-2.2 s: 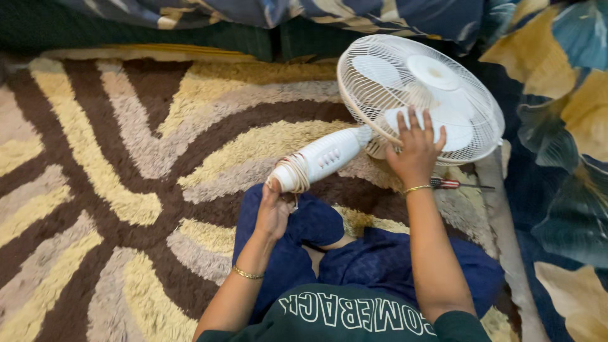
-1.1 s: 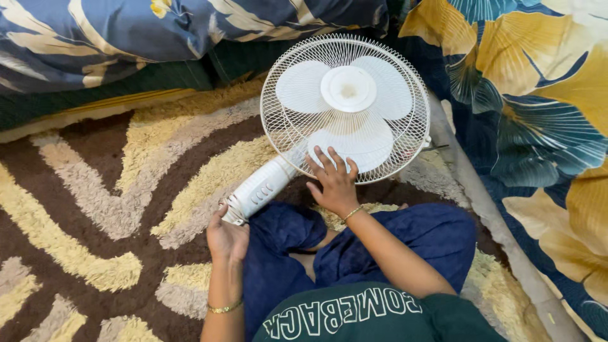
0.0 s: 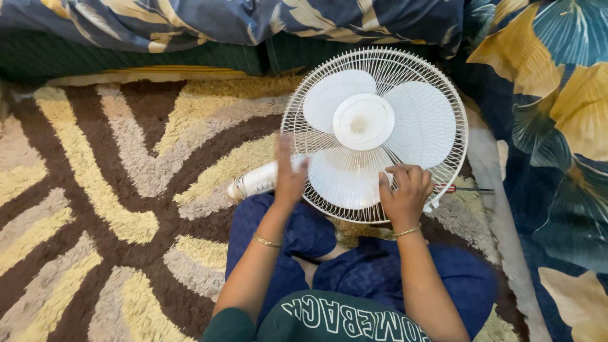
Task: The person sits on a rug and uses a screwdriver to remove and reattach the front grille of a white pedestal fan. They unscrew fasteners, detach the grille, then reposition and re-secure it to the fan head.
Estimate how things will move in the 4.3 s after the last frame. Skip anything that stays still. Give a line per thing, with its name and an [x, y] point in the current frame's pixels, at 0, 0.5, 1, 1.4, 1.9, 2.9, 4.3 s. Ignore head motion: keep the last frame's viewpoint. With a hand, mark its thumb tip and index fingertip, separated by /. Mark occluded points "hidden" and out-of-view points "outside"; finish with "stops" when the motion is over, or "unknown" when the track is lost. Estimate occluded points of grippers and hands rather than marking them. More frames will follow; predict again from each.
white pedestal fan: [363, 135] [360, 151] [361, 162] [371, 148] [378, 135] [382, 157] [380, 176]
left hand: [307, 162]/[288, 138] [344, 179]/[335, 152] [347, 195]/[338, 168] [354, 171]/[348, 141] [368, 146]/[363, 116] [358, 153]/[347, 126] [309, 189]/[289, 173]
right hand: [381, 175]/[389, 170] [466, 161]/[523, 165] [451, 149]/[470, 143] [464, 135]/[470, 143] [478, 133]/[482, 136] [485, 139]/[477, 159] [453, 143]/[487, 137]

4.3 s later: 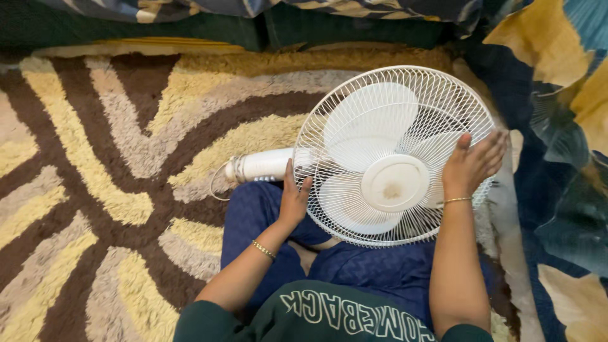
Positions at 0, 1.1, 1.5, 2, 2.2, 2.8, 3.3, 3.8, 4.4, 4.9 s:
white pedestal fan: [385, 166] [371, 142] [371, 141] [366, 123] [368, 117] [361, 115] stops
screwdriver with stars-and-stripes handle: hidden hidden hidden [472, 174] [464, 172] [497, 138] [537, 140] [529, 138] [515, 127] [512, 129]
left hand: [310, 179]/[289, 160] [326, 197]/[291, 181] [379, 117]/[361, 82] [364, 86]/[344, 57] [364, 81]/[343, 54] [348, 76]/[339, 58] [345, 74]/[337, 57] [340, 70]/[334, 56] stops
right hand: [465, 133]/[501, 127] [381, 69]/[396, 54] [406, 68]/[423, 52] [446, 165]/[452, 164] [422, 168]/[433, 163] [488, 142]/[507, 139] [572, 180]/[575, 167] [554, 173]/[568, 160] [538, 161]/[548, 149] [537, 163]/[547, 151]

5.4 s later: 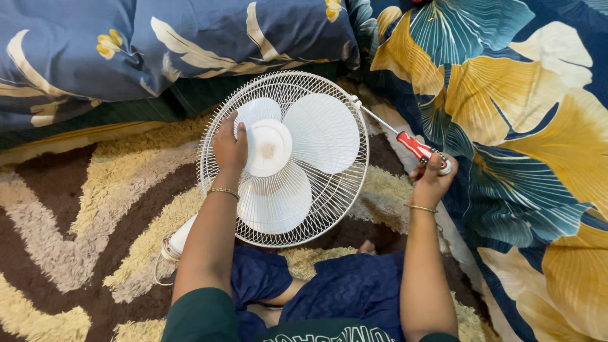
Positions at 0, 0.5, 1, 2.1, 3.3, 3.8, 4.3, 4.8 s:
screwdriver with stars-and-stripes handle: [404, 138] [396, 131] [389, 136] [388, 136] [391, 135] [392, 137] [396, 136] [388, 137]
left hand: [241, 124]/[235, 113] [246, 128]/[243, 119] [346, 83]/[340, 79] [346, 91]/[341, 88] stops
right hand: [436, 156]/[438, 156] [412, 160]/[422, 149] [402, 166]/[412, 154] [396, 161]/[416, 156] [400, 162]/[415, 163] [420, 154]/[410, 168] [418, 153]/[413, 159] [396, 167]/[402, 150]

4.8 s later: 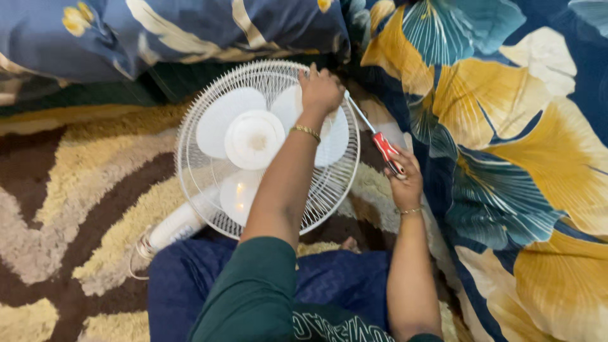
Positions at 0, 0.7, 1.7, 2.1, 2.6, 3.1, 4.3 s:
white pedestal fan: [260, 150] [257, 152] [257, 150] [258, 153] [258, 153] [259, 163] [257, 158]
screwdriver with stars-and-stripes handle: [378, 138] [377, 141] [374, 137] [379, 142] [376, 149] [371, 166] [390, 152]
left hand: [341, 86]/[335, 83] [339, 87]/[336, 84] [337, 87]/[336, 86] [340, 91]/[340, 89] [342, 95]/[344, 95] [344, 109]/[346, 103] [342, 107]/[346, 105]
right hand: [384, 169]/[391, 152] [385, 170]/[389, 159] [385, 172]/[378, 162] [397, 163]/[399, 164] [380, 177]/[400, 175] [388, 187]/[374, 195] [419, 174]/[432, 175]

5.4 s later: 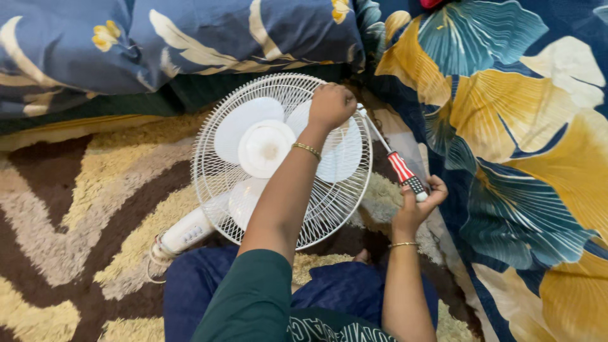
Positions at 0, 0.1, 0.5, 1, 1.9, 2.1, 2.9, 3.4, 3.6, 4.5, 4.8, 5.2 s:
white pedestal fan: [274, 160] [274, 162] [271, 160] [269, 165] [298, 181] [297, 181] [302, 188] [299, 192] stops
screwdriver with stars-and-stripes handle: [393, 156] [393, 158] [390, 155] [378, 162] hidden hidden hidden hidden hidden hidden hidden hidden
left hand: [352, 101]/[349, 103] [352, 102]/[349, 104] [348, 97]/[348, 96] [325, 108]/[327, 87] [256, 201]/[227, 176] [230, 203]/[198, 188] [222, 213]/[215, 201] [218, 212]/[214, 205] [217, 213]/[213, 206] [233, 192]/[213, 178] [372, 168]/[370, 137] [390, 157]/[378, 130]
right hand: [407, 183]/[428, 178] [411, 183]/[426, 177] [426, 176]/[406, 179] [402, 169]/[395, 178] [403, 173]/[379, 162] [395, 174]/[374, 163] [401, 164]/[388, 162] [411, 164]/[396, 168] [411, 168]/[397, 170] [398, 158]/[395, 159] stops

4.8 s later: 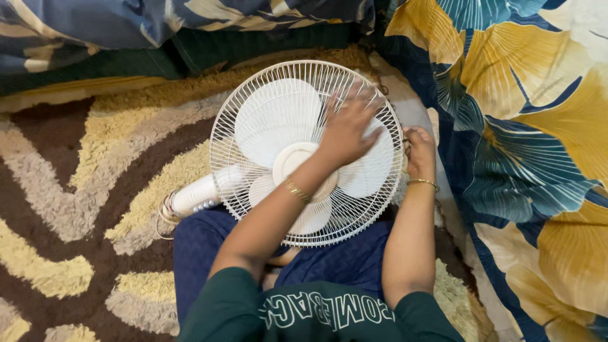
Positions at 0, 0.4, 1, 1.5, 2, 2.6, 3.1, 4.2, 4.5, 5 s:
white pedestal fan: [302, 161] [301, 158] [312, 158] [314, 163] [306, 157] [273, 169] [269, 173] [261, 170] [260, 167] [264, 167]
screwdriver with stars-and-stripes handle: hidden hidden hidden hidden hidden [359, 172] [359, 163] [437, 148] [411, 143] [401, 143]
left hand: [381, 130]/[381, 98] [399, 122]/[388, 94] [324, 190]/[311, 160] [263, 202]/[218, 202] [242, 196]/[216, 188] [185, 160]/[188, 152] [302, 149]/[284, 133] [349, 165]/[364, 131] [350, 165]/[360, 137] [352, 165]/[363, 136]
right hand: [406, 130]/[406, 130] [406, 130]/[403, 127] [421, 127]/[414, 127] [415, 133]/[402, 134] [414, 139]/[399, 115] [373, 134]/[358, 126] [356, 174]/[367, 167] [476, 151]/[500, 141] [433, 146]/[458, 133] [411, 147]/[436, 132]

